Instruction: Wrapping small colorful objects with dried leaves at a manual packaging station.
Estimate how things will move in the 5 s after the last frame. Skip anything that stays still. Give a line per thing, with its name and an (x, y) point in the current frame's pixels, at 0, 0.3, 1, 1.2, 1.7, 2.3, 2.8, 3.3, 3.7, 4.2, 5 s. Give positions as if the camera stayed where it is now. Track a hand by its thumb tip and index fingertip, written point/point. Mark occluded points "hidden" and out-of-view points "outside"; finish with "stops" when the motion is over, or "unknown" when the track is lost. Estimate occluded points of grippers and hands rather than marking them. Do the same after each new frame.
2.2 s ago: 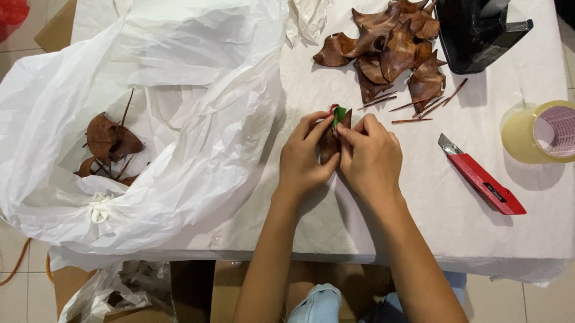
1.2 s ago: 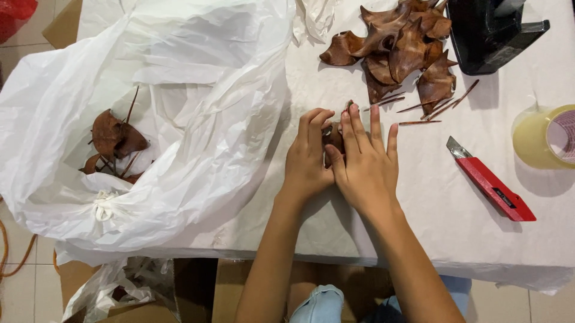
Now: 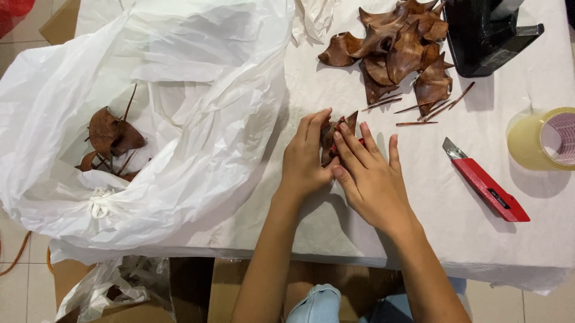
brown dried leaf piece: (330, 142) (332, 139) (335, 142) (344, 131) (335, 133) (337, 138) (347, 135) stops
small colorful patterned cloth: (337, 136) (339, 128) (341, 146) (353, 153) (353, 153) (343, 167) (337, 136) (337, 135) (336, 132) (339, 120) (335, 115)
left hand: (336, 161)/(331, 110) (332, 160)/(332, 112) (331, 158)/(345, 133) (328, 157)/(348, 135) (353, 167)/(352, 152) (323, 177)/(338, 165) (322, 158)/(332, 133) (344, 149)/(335, 132) (340, 141)/(337, 137) (328, 129)/(337, 117) (328, 132)/(339, 116)
right hand: (332, 167)/(334, 134) (328, 145)/(339, 113) (350, 151)/(341, 137) (374, 144)/(376, 120) (356, 136)/(358, 127) (360, 136)/(362, 133) stops

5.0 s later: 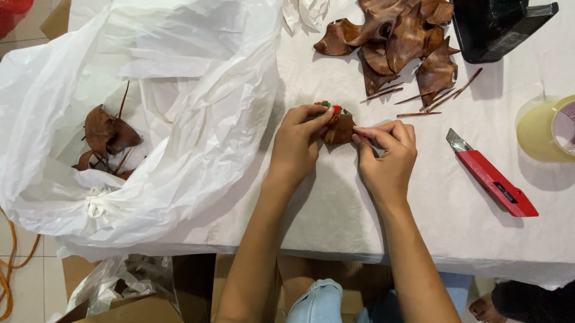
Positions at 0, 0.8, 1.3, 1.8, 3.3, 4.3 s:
small colorful patterned cloth: (330, 109) (324, 123) (329, 118) (341, 116) (311, 110) (310, 114)
left hand: (322, 127)/(333, 110) (315, 138)/(327, 135) (320, 133)/(335, 126) (327, 125)/(345, 107) (323, 120)/(306, 136) (327, 121)/(309, 147)
right hand: (352, 133)/(354, 129) (353, 133)/(355, 129) (354, 133)/(355, 130) (354, 133)/(355, 129) (350, 136)/(356, 135) (358, 133)/(361, 148)

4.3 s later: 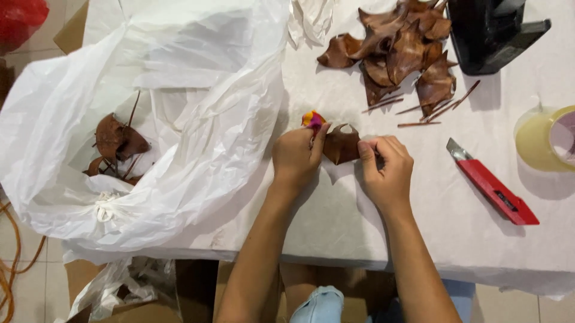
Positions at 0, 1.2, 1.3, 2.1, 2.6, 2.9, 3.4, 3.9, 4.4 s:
brown dried leaf piece: (341, 145) (351, 140) (350, 141) (351, 141) (351, 135) (352, 135) (358, 134) (354, 140) (349, 142)
small colorful patterned cloth: (313, 121) (328, 129) (327, 129) (320, 130) (322, 128) (316, 126) (325, 128) (330, 150) (327, 143)
left hand: (329, 128)/(312, 153) (331, 137)/(331, 131) (332, 137)/(331, 141) (330, 132)/(320, 152) (323, 131)/(329, 134) (322, 127)/(319, 146) (321, 141)/(326, 137) (336, 143)/(338, 130) (324, 133)/(317, 152)
right hand: (360, 139)/(362, 155) (371, 134)/(370, 152) (369, 136)/(370, 151) (372, 133)/(372, 150) (376, 133)/(373, 150) (378, 131)/(374, 149) (383, 131)/(377, 148) (373, 134)/(370, 148) (363, 137)/(365, 153)

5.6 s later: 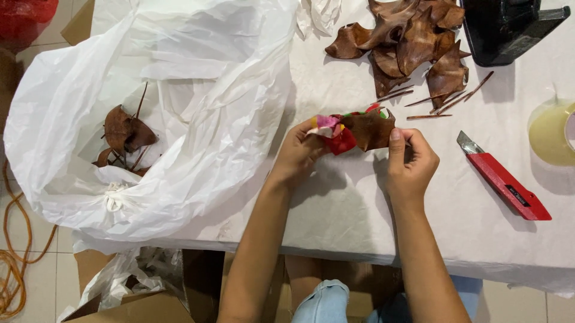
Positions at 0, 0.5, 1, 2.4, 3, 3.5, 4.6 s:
brown dried leaf piece: (369, 130) (355, 144) (355, 142) (353, 141) (354, 155) (349, 157) (348, 156)
small colorful patterned cloth: (336, 133) (333, 144) (331, 141) (318, 106) (346, 139) (344, 144) (343, 126)
left hand: (325, 139)/(334, 121) (350, 151)/(348, 120) (346, 147)/(339, 120) (319, 128)/(316, 93) (349, 144)/(350, 123) (350, 145)/(346, 134) (337, 127)/(335, 105)
right hand: (396, 129)/(389, 147) (370, 136)/(373, 152) (374, 136)/(374, 149) (382, 132)/(380, 152) (367, 139)/(371, 155) (360, 143)/(366, 156) (372, 143)/(370, 151)

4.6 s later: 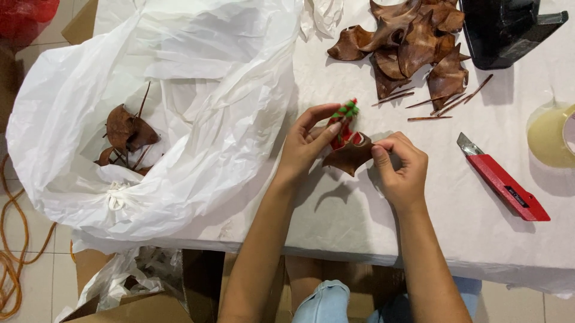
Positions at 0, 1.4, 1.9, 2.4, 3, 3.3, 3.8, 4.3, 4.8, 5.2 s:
brown dried leaf piece: (349, 155) (358, 154) (357, 153) (359, 153) (359, 155) (364, 146) (364, 128) (363, 152) (347, 153) (346, 145)
small colorful patterned cloth: (344, 126) (354, 144) (356, 148) (352, 142) (353, 142) (350, 137) (373, 112) (363, 130) (372, 141) (368, 134)
left hand: (339, 127)/(336, 105) (351, 157)/(361, 125) (356, 166)/(368, 128) (356, 156)/(356, 131) (356, 157)/(356, 130) (332, 119)/(350, 113) (354, 132)/(338, 108) (354, 130)/(354, 134) (347, 120)/(364, 121) (327, 109)/(361, 113)
right hand: (373, 143)/(371, 151) (375, 144)/(374, 150) (377, 144)/(370, 155) (378, 140)/(373, 156) (380, 142)/(373, 154) (393, 137)/(383, 155) (388, 138)/(379, 140) (382, 142)/(368, 114) (359, 150)/(371, 131) (385, 135)/(383, 135)

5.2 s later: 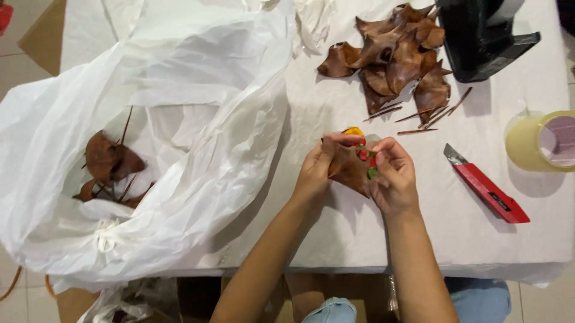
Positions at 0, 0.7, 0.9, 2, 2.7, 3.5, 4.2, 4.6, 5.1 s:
brown dried leaf piece: (347, 167) (347, 149) (348, 145) (367, 153) (361, 153) (363, 164) (372, 176) (372, 173) (363, 153)
small colorful patterned cloth: (363, 152) (353, 131) (354, 138) (416, 138) (385, 180) (369, 160) (386, 180) (385, 174) (411, 146)
left hand: (325, 134)/(357, 134) (331, 123)/(354, 134) (339, 118)/(359, 137) (353, 125)/(357, 147) (348, 125)/(354, 147) (363, 136)/(365, 154) (379, 144)/(374, 164) (376, 148)/(372, 162) (345, 129)/(352, 145)
right hand: (379, 152)/(377, 151) (360, 141)/(364, 130) (360, 149)/(364, 135) (444, 140)/(442, 130) (388, 177)/(381, 171) (378, 162)/(377, 133) (386, 174)/(382, 156) (396, 165)/(384, 154) (427, 143)/(431, 129)

